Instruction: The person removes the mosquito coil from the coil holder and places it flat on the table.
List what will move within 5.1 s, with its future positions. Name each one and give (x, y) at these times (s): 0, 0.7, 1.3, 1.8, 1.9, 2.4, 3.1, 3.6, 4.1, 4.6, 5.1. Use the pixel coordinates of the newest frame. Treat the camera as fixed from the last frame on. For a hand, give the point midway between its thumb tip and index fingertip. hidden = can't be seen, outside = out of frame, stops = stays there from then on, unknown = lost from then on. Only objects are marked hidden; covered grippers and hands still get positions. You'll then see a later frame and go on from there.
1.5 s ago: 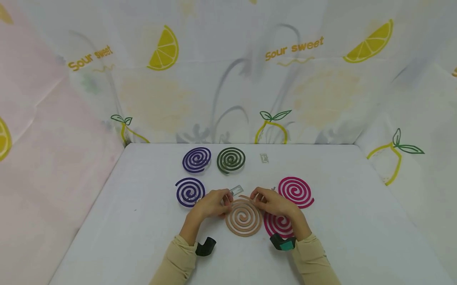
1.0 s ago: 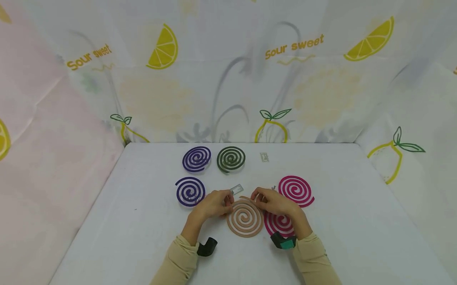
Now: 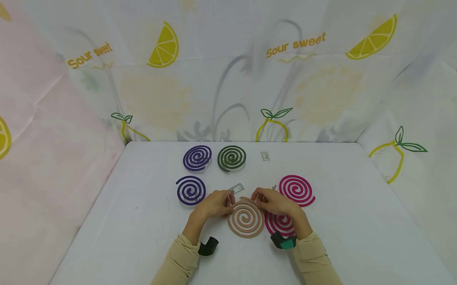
left hand: (229, 208) (230, 209) (230, 210) (229, 211) (229, 211) (229, 209) (223, 198) (210, 190) (193, 181) (176, 176) (174, 180)
right hand: (251, 203) (250, 204) (251, 205) (250, 206) (250, 206) (251, 205) (239, 194) (229, 194) (217, 191) (205, 191) (202, 193)

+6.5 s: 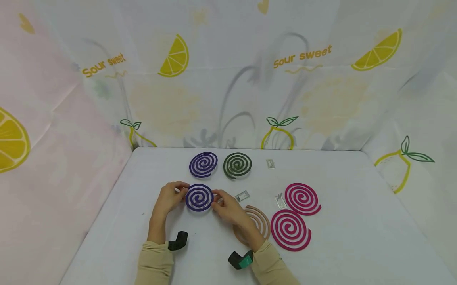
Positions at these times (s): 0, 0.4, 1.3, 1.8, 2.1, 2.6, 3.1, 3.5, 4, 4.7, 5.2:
purple mosquito coil: (199, 198) (198, 197) (201, 197) (204, 199) (205, 202) (207, 205) (208, 210) (210, 213) (214, 218) (215, 222) (215, 224)
left hand: (183, 189) (182, 188) (185, 187) (188, 188) (189, 191) (191, 194) (193, 199) (195, 201) (197, 208) (198, 214) (198, 216)
right hand: (208, 199) (208, 198) (210, 196) (213, 196) (213, 198) (215, 200) (216, 204) (218, 204) (221, 207) (221, 211) (221, 213)

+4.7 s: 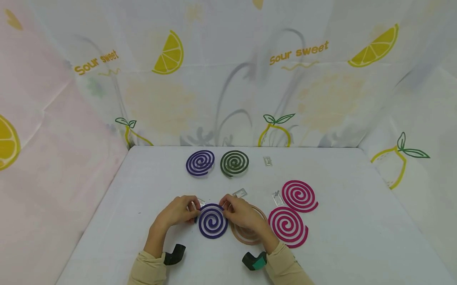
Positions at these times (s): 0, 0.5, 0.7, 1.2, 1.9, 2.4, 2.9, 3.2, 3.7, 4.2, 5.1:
left hand: (195, 213) (195, 215) (195, 216) (197, 217) (197, 219) (198, 219) (200, 210) (203, 196) (214, 177) (216, 163) (225, 153)
right hand: (218, 210) (218, 211) (218, 212) (219, 212) (219, 213) (219, 213) (217, 211) (219, 205) (234, 187) (243, 175) (244, 168)

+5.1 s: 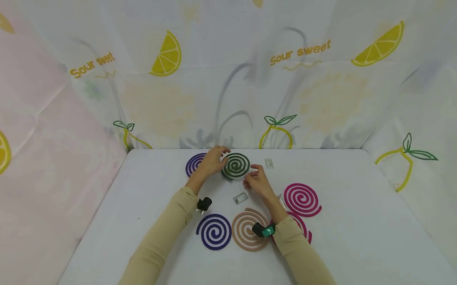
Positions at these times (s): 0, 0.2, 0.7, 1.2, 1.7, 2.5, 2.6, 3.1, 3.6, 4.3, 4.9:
green mosquito coil: (236, 166) (236, 166) (235, 166) (236, 166) (237, 165) (230, 173) (227, 175) (221, 181) (215, 182) (207, 187) (200, 193)
left hand: (225, 155) (227, 154) (229, 156) (229, 155) (229, 153) (216, 163) (213, 165) (204, 170) (199, 171) (190, 176) (183, 181)
right hand: (245, 171) (243, 170) (243, 169) (243, 169) (245, 168) (242, 172) (239, 173) (234, 176) (228, 177) (219, 183) (213, 188)

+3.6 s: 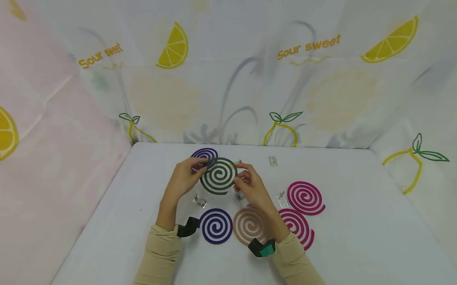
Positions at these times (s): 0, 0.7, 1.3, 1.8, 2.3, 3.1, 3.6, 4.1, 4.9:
green mosquito coil: (218, 176) (210, 181) (203, 186) (197, 191) (194, 194) (191, 198) (187, 202) (182, 207) (179, 214)
left hand: (202, 165) (194, 170) (186, 174) (180, 180) (177, 183) (175, 186) (170, 190) (166, 196) (162, 203)
right hand: (231, 172) (222, 178) (216, 182) (210, 186) (208, 189) (205, 193) (201, 196) (195, 202) (191, 208)

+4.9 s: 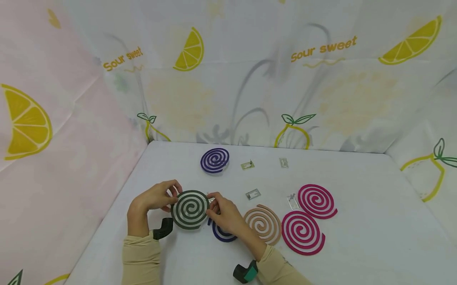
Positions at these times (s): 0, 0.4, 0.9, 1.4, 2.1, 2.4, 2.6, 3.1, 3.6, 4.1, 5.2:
left hand: (175, 199) (174, 201) (174, 202) (176, 204) (176, 205) (177, 205) (178, 204) (182, 189) (184, 168) (189, 159) (194, 157)
right hand: (202, 205) (201, 208) (200, 209) (203, 210) (204, 210) (203, 209) (204, 208) (206, 206) (216, 194) (225, 183) (226, 165)

